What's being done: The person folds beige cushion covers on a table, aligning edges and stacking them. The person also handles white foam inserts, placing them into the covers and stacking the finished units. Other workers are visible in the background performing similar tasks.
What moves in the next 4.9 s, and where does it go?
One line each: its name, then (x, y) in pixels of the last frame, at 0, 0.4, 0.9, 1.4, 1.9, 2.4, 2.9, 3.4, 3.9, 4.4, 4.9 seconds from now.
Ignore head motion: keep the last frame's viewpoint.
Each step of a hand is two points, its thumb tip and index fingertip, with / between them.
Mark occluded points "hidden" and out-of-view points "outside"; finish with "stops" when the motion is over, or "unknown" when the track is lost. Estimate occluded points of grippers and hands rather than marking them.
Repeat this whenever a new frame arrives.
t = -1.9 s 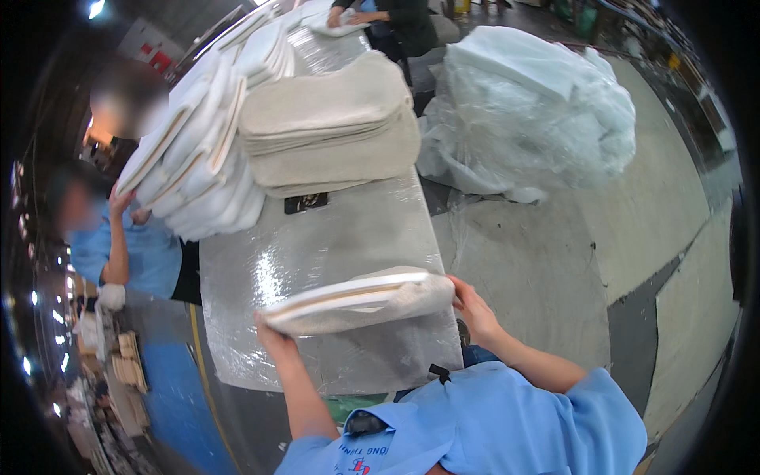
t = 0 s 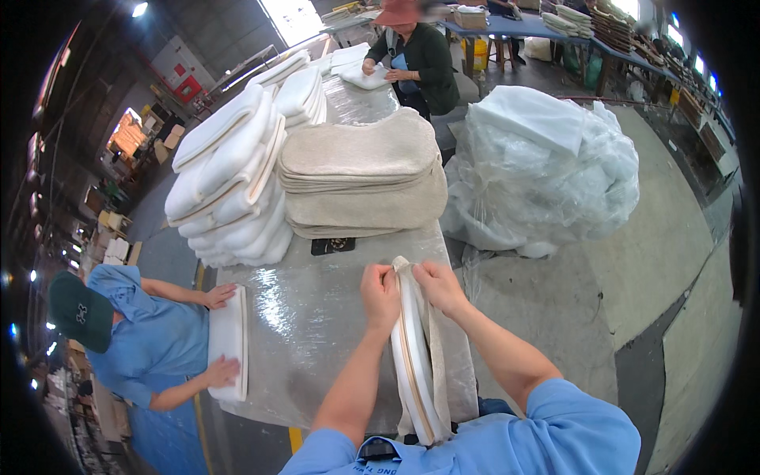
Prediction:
beige cushion cover: (436, 354) (430, 344) (434, 342) (423, 314) (423, 309) (430, 313) (434, 312) (436, 316) (421, 328) (427, 338) (402, 354)
white foam insert: (412, 356) (408, 349) (413, 353) (412, 349) (414, 344) (413, 339) (417, 339) (414, 340) (397, 351) (402, 351) (380, 348)
left hand: (392, 271)/(391, 271) (386, 266)/(385, 266) (392, 282)/(390, 279) (391, 286)/(390, 286) (396, 290)/(394, 288) (384, 276)/(394, 264) (389, 286)/(402, 282) (384, 285)/(393, 281) (391, 277)/(367, 263) (392, 286)/(374, 267) (354, 430)/(366, 414)
right hand: (412, 268)/(416, 281) (393, 277)/(410, 281) (389, 299)/(398, 297) (395, 248)/(392, 254) (393, 273)/(388, 265) (406, 251)/(392, 258) (399, 269)/(395, 262) (395, 250)/(390, 266) (405, 249)/(393, 245) (376, 257)/(376, 261) (405, 231)/(390, 256)

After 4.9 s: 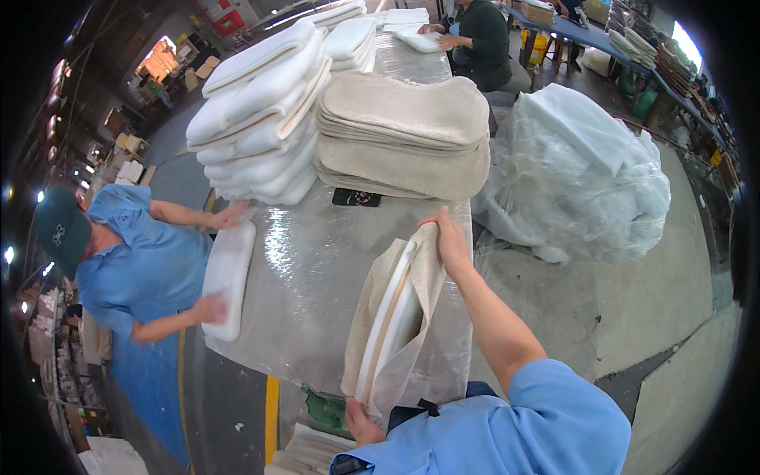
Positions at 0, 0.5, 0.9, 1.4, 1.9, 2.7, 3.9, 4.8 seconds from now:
beige cushion cover: (410, 332) (405, 319) (422, 344) (426, 333) (432, 322) (461, 348) (464, 355) (469, 363)
white foam insert: (388, 321) (419, 336) hidden hidden hidden hidden hidden hidden
left hand: (340, 400)/(355, 384) (333, 390)/(352, 379) (339, 376)/(347, 371) (328, 361)/(345, 363) (399, 372)/(385, 342) (451, 314)/(437, 313) (469, 319)/(456, 321) (499, 323)/(489, 318)
right hand: (444, 206)/(421, 228) (503, 230)/(486, 259) (490, 285)/(479, 291) (502, 262)/(481, 263) (491, 279)/(477, 285) (476, 324)/(461, 322) (499, 346)/(480, 358) (473, 345)/(476, 342)

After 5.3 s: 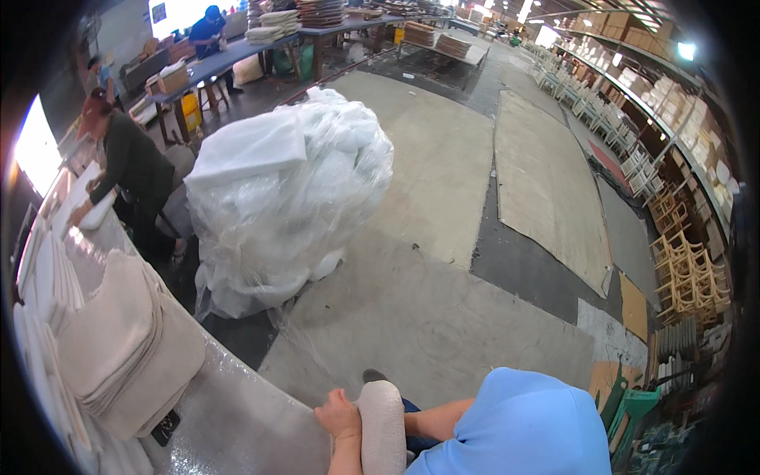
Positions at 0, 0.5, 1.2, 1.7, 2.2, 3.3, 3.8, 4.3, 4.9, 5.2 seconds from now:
beige cushion cover: (382, 430) (369, 426) (360, 421) (363, 425) (371, 431) (380, 458) (374, 467) (388, 467) (397, 459) (365, 473)
left hand: (342, 389)/(340, 391) (346, 404)/(337, 402) (321, 434)/(317, 440) (324, 437)/(322, 443) (335, 408)/(324, 412) outside outside outside outside outside
right hand: (359, 403)/(366, 402) (361, 389)/(362, 392) (360, 392)/(354, 398) (358, 405)/(356, 411) (358, 403)/(356, 408) (373, 369)/(376, 399) (346, 374)/(349, 395) (390, 420)/(379, 389) (364, 404)/(384, 384) (358, 399)/(365, 382)

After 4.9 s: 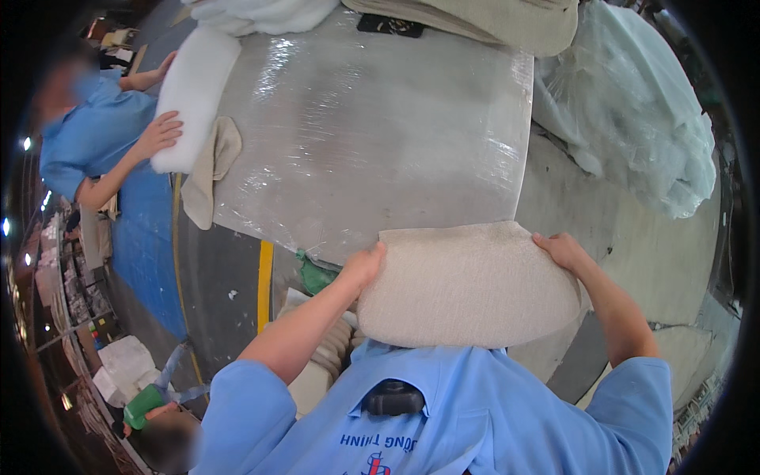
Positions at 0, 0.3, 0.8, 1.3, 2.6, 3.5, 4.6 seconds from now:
beige cushion cover: (468, 287) (455, 259) (448, 253) (451, 244) (413, 169) (409, 157) (430, 159)
left hand: (383, 245)/(373, 260) (356, 244)/(363, 236) (358, 227)/(366, 217) (381, 232)/(384, 219) (457, 159)/(421, 140) (474, 154)/(465, 155) (428, 90)/(425, 76)
right hand: (533, 239)/(545, 254) (542, 233)/(547, 235) (389, 222)/(392, 186) (417, 200)/(418, 176) (453, 151)/(448, 149) (440, 164)/(422, 148) (475, 106)/(443, 93)

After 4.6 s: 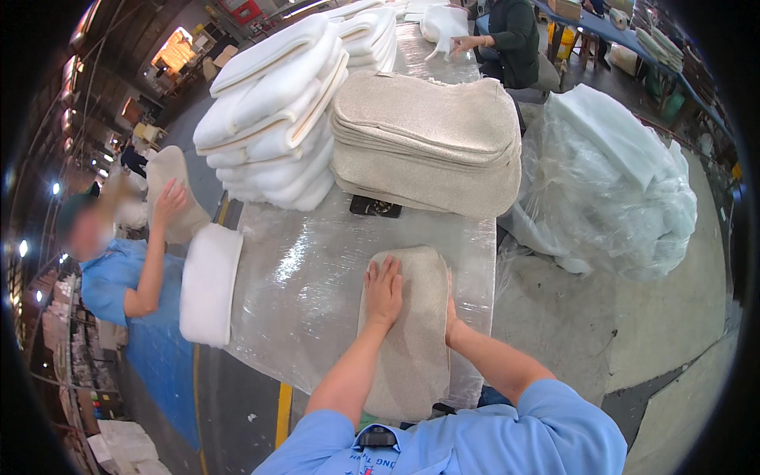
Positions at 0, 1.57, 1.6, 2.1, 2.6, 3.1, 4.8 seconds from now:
right hand: (437, 281)/(413, 271) (407, 315)/(403, 289) (408, 314)/(405, 288) (402, 322)/(393, 299) (411, 318)/(403, 292) (407, 320)/(411, 286) (423, 286)/(426, 276)

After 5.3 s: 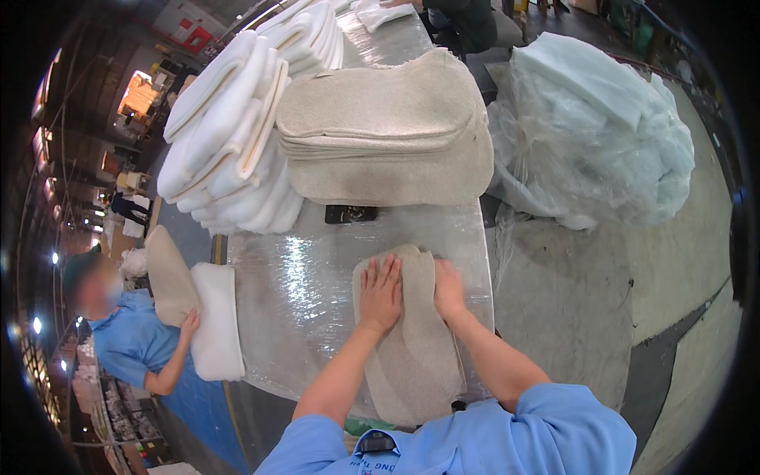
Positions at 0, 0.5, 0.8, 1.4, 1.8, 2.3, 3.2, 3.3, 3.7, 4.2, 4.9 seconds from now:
left hand: (399, 285)/(398, 258) (398, 284)/(398, 257) (405, 272)/(400, 248) (421, 285)/(415, 257) (422, 287)/(424, 262) (440, 297)/(420, 285) (419, 297)/(413, 300) (425, 297)/(420, 299) (395, 259)/(392, 243) (392, 256)/(392, 242) (402, 250)/(400, 241)
right hand: (426, 273)/(426, 263) (431, 261)/(432, 261) (465, 257)/(464, 264) (446, 281)/(446, 268) (486, 289)/(490, 291) (471, 287)/(479, 295) (434, 306)/(426, 303) (430, 297)/(426, 296) (432, 294)/(431, 296) (433, 295)/(432, 295) (439, 280)/(437, 261)

